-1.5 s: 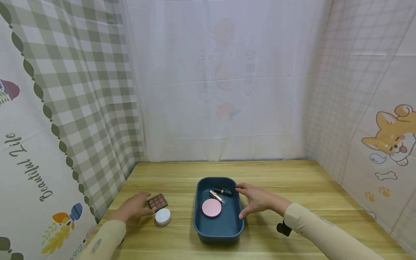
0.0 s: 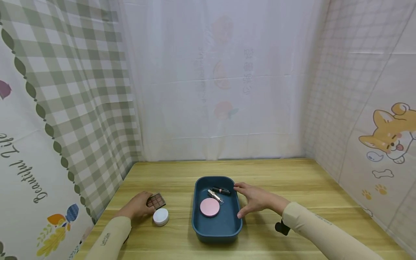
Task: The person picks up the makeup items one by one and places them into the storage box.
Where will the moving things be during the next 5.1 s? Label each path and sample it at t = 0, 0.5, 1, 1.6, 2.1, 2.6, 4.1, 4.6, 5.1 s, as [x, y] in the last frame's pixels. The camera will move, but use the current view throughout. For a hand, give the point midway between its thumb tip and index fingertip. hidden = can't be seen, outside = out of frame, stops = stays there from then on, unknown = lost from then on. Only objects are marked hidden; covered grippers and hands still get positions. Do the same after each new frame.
brown eyeshadow palette: [155, 202] [154, 197] [159, 189] [173, 185] [181, 185] [187, 187] [209, 208] [209, 218] [211, 223]
left hand: [156, 205] [154, 200] [160, 192] [174, 188] [183, 188] [189, 189] [212, 211] [213, 220] [214, 225]

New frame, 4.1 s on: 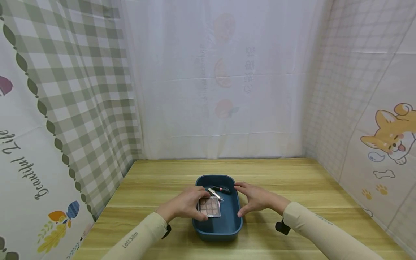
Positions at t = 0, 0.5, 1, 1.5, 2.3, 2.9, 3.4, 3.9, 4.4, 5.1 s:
brown eyeshadow palette: [209, 207] [210, 216] [212, 221] stops
left hand: [213, 210] [213, 219] [215, 224] [215, 225] [211, 213] [199, 203] [183, 205] [176, 207] [170, 212] [169, 217]

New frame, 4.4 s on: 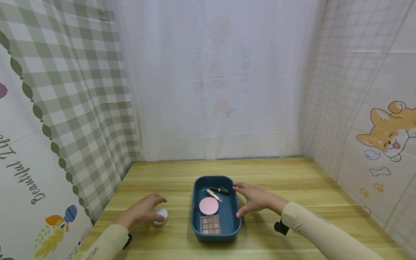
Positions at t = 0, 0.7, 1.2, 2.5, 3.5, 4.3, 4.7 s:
small white round jar: [160, 217] [161, 216] [160, 216] [164, 211] [177, 198] [189, 194] [196, 194]
left hand: [169, 214] [168, 219] [166, 220] [169, 215] [183, 201] [196, 197] [203, 196]

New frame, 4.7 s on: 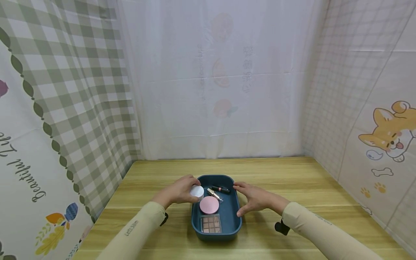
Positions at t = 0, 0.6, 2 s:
small white round jar: [197, 193] [206, 196] [223, 207]
left hand: [204, 195] [213, 198] [230, 210]

